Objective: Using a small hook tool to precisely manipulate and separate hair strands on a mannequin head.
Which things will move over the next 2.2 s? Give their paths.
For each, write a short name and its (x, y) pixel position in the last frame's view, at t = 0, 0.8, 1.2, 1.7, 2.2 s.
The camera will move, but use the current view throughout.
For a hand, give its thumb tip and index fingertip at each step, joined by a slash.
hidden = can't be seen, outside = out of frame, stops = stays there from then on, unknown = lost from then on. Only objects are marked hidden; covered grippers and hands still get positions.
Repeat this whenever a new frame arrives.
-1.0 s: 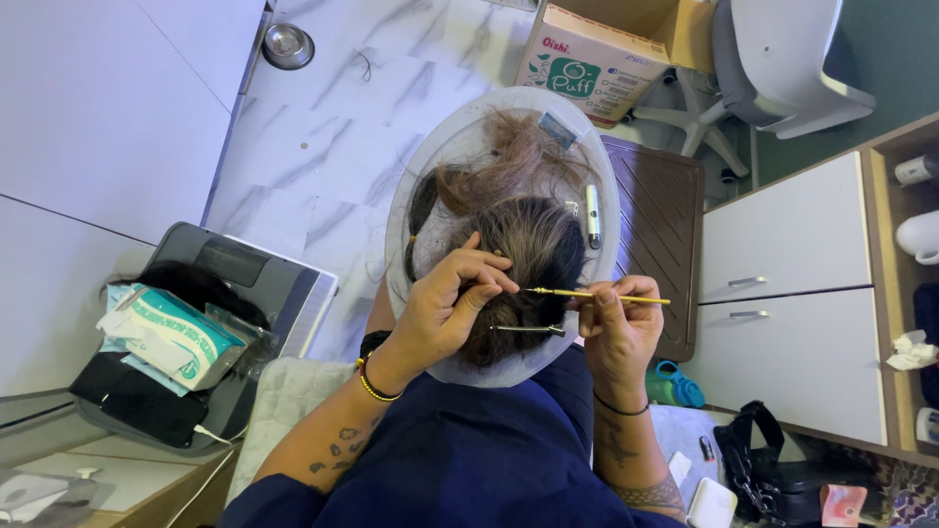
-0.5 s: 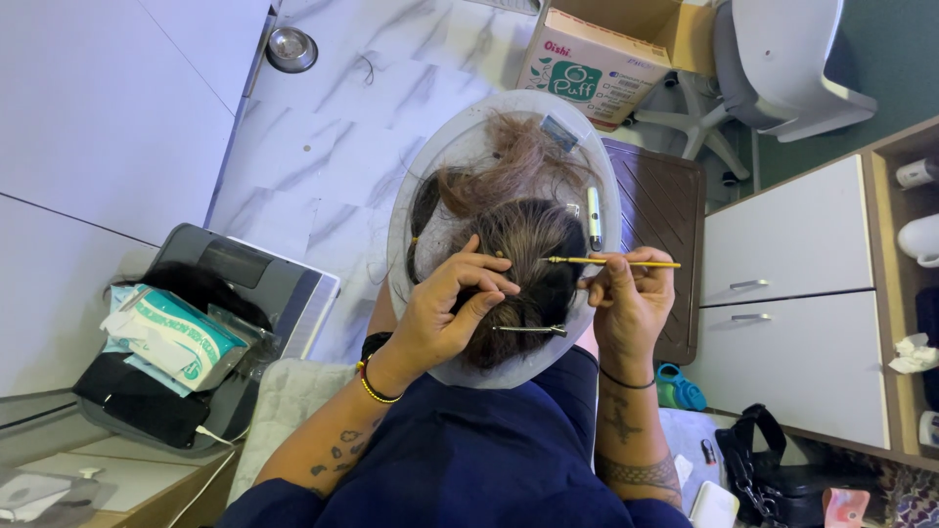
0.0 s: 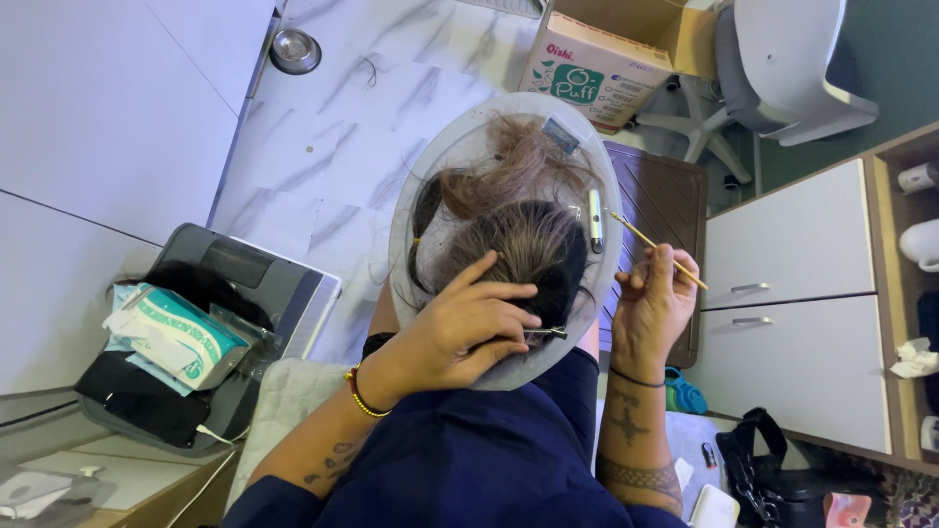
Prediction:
yellow-handled hook tool: (656, 249) (600, 298) (598, 296) (584, 288) (582, 290)
left hand: (530, 345)/(521, 342) (531, 343)/(521, 341) (530, 343)/(520, 341) (526, 341)/(520, 338) (504, 291)/(500, 288)
right hand: (668, 252)/(672, 256) (607, 301)/(624, 294) (605, 295)/(621, 288) (589, 287)/(604, 278) (586, 291)/(600, 283)

